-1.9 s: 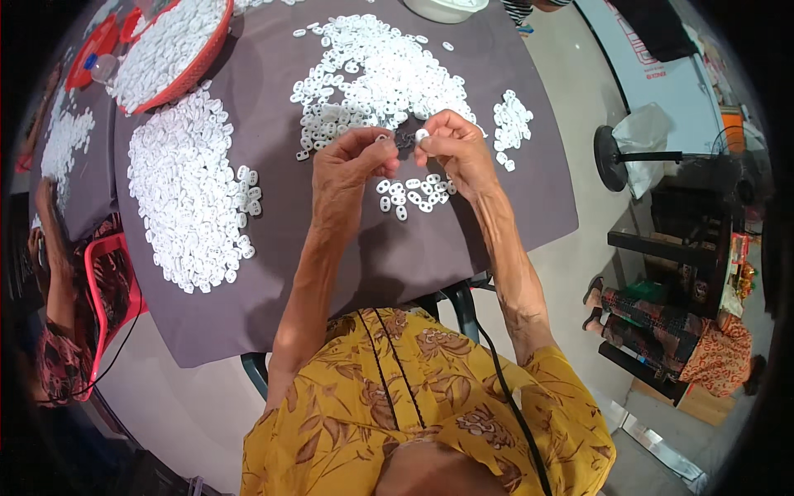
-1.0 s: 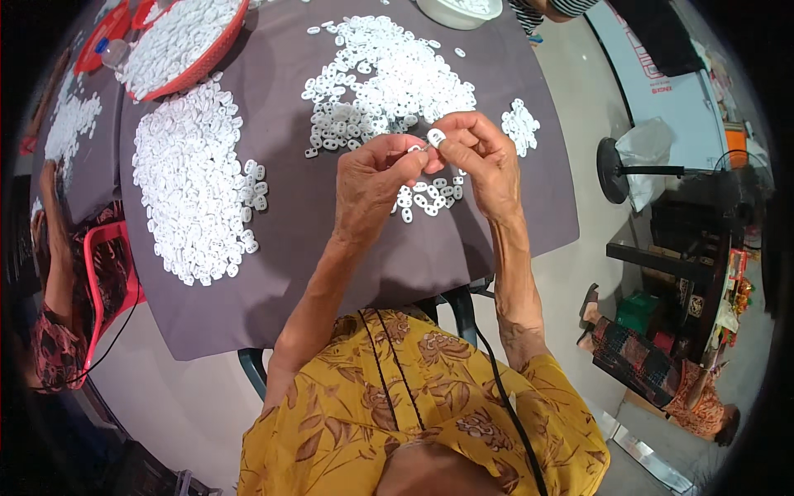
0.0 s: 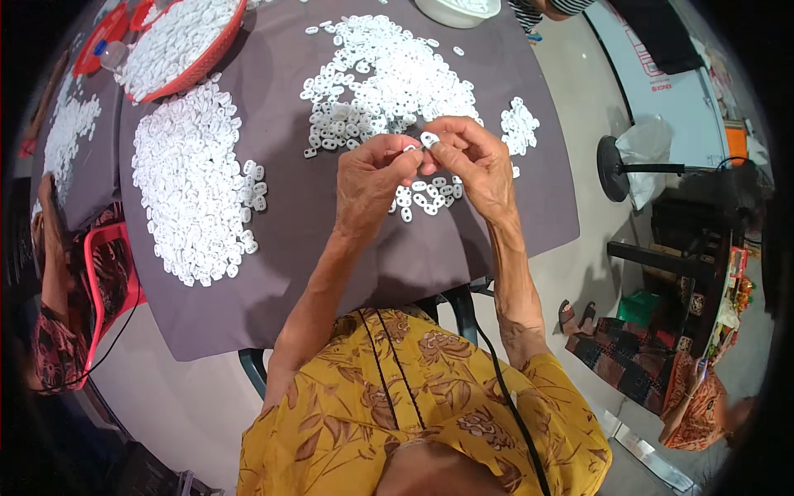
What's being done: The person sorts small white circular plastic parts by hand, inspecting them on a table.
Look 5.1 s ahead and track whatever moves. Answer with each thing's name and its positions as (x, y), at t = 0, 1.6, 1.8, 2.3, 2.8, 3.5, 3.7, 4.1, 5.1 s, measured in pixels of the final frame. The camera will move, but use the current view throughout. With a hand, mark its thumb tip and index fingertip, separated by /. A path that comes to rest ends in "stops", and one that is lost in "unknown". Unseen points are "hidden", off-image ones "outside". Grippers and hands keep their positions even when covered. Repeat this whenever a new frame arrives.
white oval plastic shell: (429, 140) (421, 142) (492, 137) (601, 181) (580, 156) (628, 168) (627, 163) (440, 127) (437, 132)
small white plastic insert: (409, 149) (402, 151) (393, 147) (388, 144) (403, 145) (396, 142) (406, 145) (407, 144) (412, 148)
left hand: (417, 155)/(424, 150) (409, 154)/(411, 150) (402, 151)/(402, 149) (394, 146)/(396, 142) (411, 150)/(411, 143) (406, 147)/(406, 141) (414, 148)/(413, 141) (415, 148)/(417, 144) (421, 152)/(426, 149)
right hand: (438, 149)/(428, 131) (433, 151)/(424, 135) (498, 145)/(492, 133) (605, 183)/(602, 179) (580, 162)/(579, 151) (631, 174)/(638, 167) (628, 169)/(630, 162) (451, 130)/(444, 122) (450, 128)/(442, 119)

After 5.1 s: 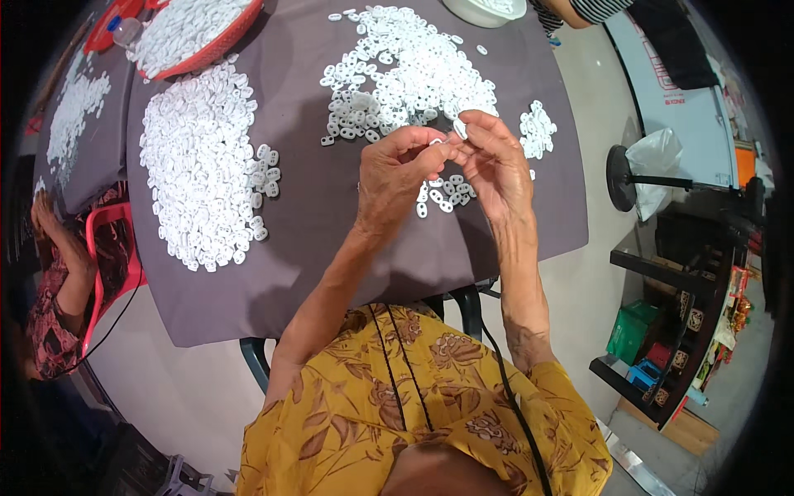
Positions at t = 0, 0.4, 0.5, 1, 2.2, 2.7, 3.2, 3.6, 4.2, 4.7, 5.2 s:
white oval plastic shell: (460, 129) (455, 129) (453, 129) (448, 130) (448, 132) (450, 131) (445, 131) (447, 133) (445, 133) (517, 147) (689, 241)
small white plastic insert: (435, 143) (436, 142) (436, 141) (431, 140) (431, 144) (431, 144) (429, 143) (429, 144) (428, 144) (417, 136) (411, 134)
left hand: (444, 148)/(448, 145) (446, 146)/(448, 145) (445, 146)/(447, 144) (439, 145)/(443, 143) (439, 147)/(443, 146) (442, 148)/(445, 150) (437, 148)/(440, 148) (437, 149)/(440, 149) (437, 148)/(439, 149) (427, 141)/(428, 137) (422, 138)/(421, 134)
right hand: (474, 126)/(466, 116) (467, 131)/(464, 118) (464, 132)/(463, 119) (457, 137)/(457, 124) (458, 138)/(457, 125) (459, 136)/(458, 123) (456, 138)/(455, 125) (456, 140)/(456, 127) (454, 141)/(453, 126) (537, 158)/(543, 137) (679, 243)/(696, 238)

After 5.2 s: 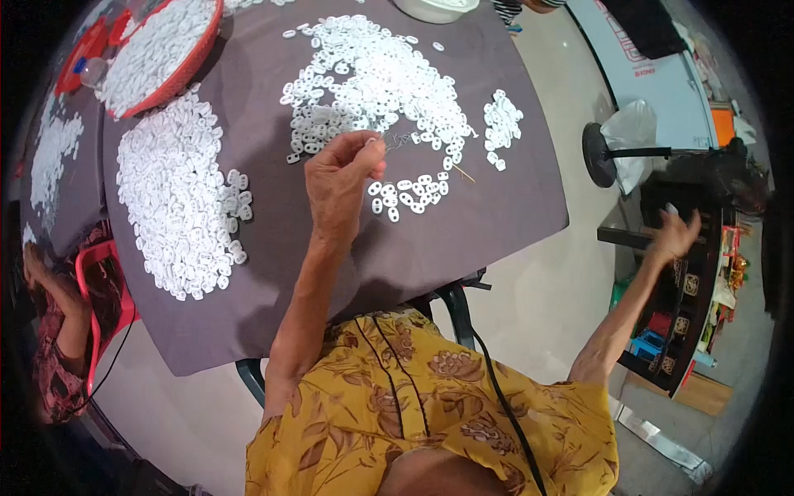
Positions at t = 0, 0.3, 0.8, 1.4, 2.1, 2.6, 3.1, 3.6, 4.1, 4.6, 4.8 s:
white oval plastic shell: (671, 208) (613, 187) (421, 133) (411, 138) (410, 146) (408, 150) (396, 151) (397, 151) (399, 154) stops
small white plastic insert: (371, 141) (379, 141) (394, 147) (396, 149) (401, 150) (405, 151) (395, 153) (397, 152) (399, 154) stops
left hand: (381, 144)/(381, 140) (388, 145)/(388, 138) (402, 151)/(405, 146) (403, 152)/(406, 150) (405, 157)/(404, 145) (400, 156)/(401, 145) (394, 152)/(395, 149) (389, 147)/(395, 146) (386, 140)/(398, 153) (394, 145)/(403, 154) (393, 146)/(401, 153)
right hand: (661, 212)/(678, 204) (612, 195)/(627, 184) (433, 139)/(426, 123) (419, 144)/(415, 127) (419, 150)/(413, 136) (418, 155)/(411, 142) (470, 134)/(490, 100) (391, 174)/(401, 133) (396, 164)/(399, 139) (394, 170)/(401, 143) (392, 170)/(400, 143)

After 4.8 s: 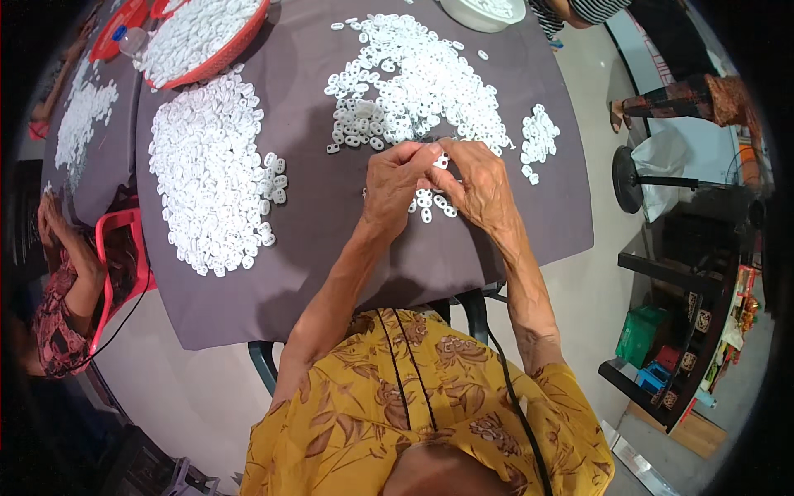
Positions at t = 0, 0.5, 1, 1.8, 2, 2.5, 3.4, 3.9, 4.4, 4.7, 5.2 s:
white oval plastic shell: (442, 161) (442, 165) (443, 164) (442, 165) (442, 165) (441, 165) (442, 168) (441, 163) (410, 147) (290, 159) (242, 183)
small white plastic insert: (442, 161) (442, 165) (443, 164) (442, 165) (442, 165) (441, 165) (442, 168) (441, 163) (410, 147) (290, 159) (242, 183)
left hand: (435, 148)/(442, 156) (439, 151)/(445, 160) (436, 151)/(443, 163) (435, 151)/(443, 162) (435, 151)/(441, 162) (434, 153)/(442, 161) (436, 156)/(443, 166) (434, 152)/(441, 161) (400, 141)/(407, 143) (286, 159)/(289, 151) (239, 186)/(238, 179)
right hand: (432, 171)/(442, 146) (432, 173)/(445, 155) (433, 173)/(442, 155) (432, 171)/(444, 161) (431, 171)/(445, 162) (431, 172)/(445, 164) (431, 175)/(451, 171) (434, 170)/(442, 156) (469, 174)/(468, 166) (467, 169)/(464, 160) (456, 182)/(455, 175)

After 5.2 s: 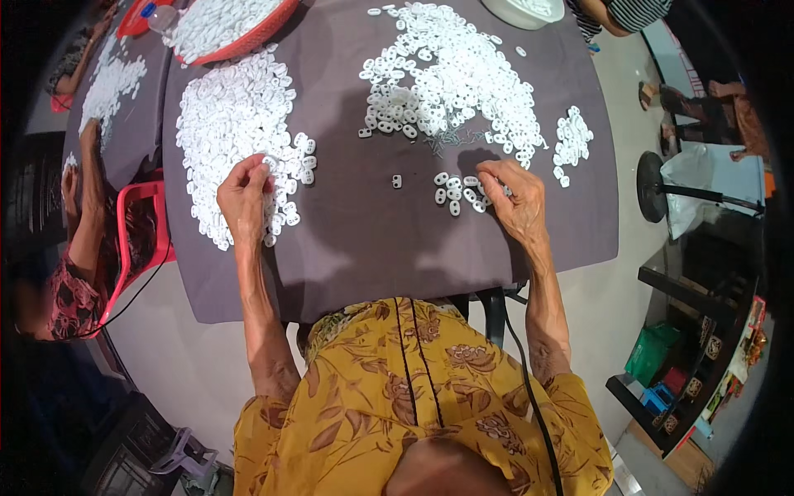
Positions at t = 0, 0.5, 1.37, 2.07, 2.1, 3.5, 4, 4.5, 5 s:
small white plastic insert: (397, 181) hidden hidden (427, 147) (427, 147) (451, 145) (436, 152) (427, 148) hidden
left hand: (265, 165)/(264, 158) (391, 175)/(391, 157) (401, 172)/(397, 164) (428, 151)/(426, 146) (429, 151)/(427, 146) (444, 151)/(446, 149) (428, 153)/(431, 151) (422, 148)/(424, 145) (434, 156)/(435, 152)
right hand: (486, 176)/(485, 169) (484, 182)/(482, 174) (461, 141)/(464, 138) (464, 148)/(470, 145) (463, 149)/(469, 145) (460, 156)/(460, 149) (450, 149)/(457, 142) (459, 147)/(455, 143) (471, 154)/(460, 138)

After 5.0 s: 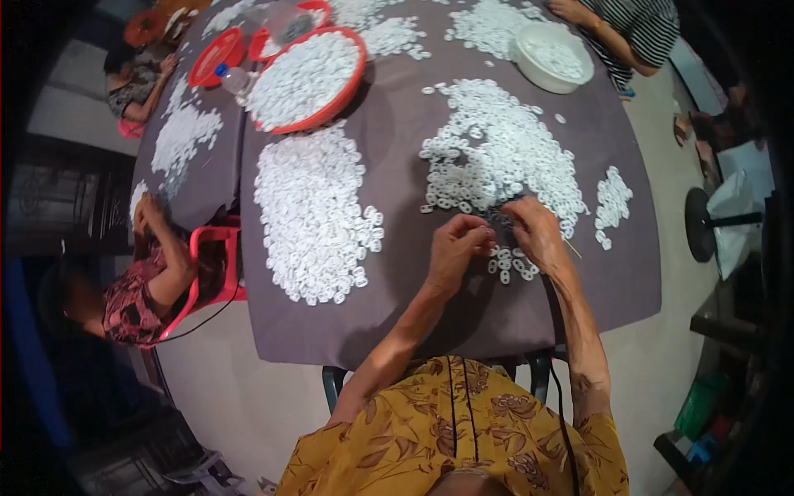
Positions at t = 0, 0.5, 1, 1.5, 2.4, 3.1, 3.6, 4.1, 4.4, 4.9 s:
small metal wire spring: hidden hidden hidden (499, 216) (515, 210) (516, 209) (522, 212) (524, 215) stops
left hand: (486, 229)/(487, 225) (496, 232)/(498, 234) (485, 222)/(488, 222) (497, 220)/(497, 221) (511, 216)/(511, 217) (504, 216)/(503, 216) (510, 217)/(511, 205) (515, 221)/(518, 208) stops
right hand: (519, 225)/(509, 210) (510, 236)/(501, 222) (498, 222)/(494, 208) (508, 218)/(505, 214) (520, 211)/(517, 210) (522, 210)/(520, 209) (529, 215)/(527, 215) (532, 220)/(528, 217) stops

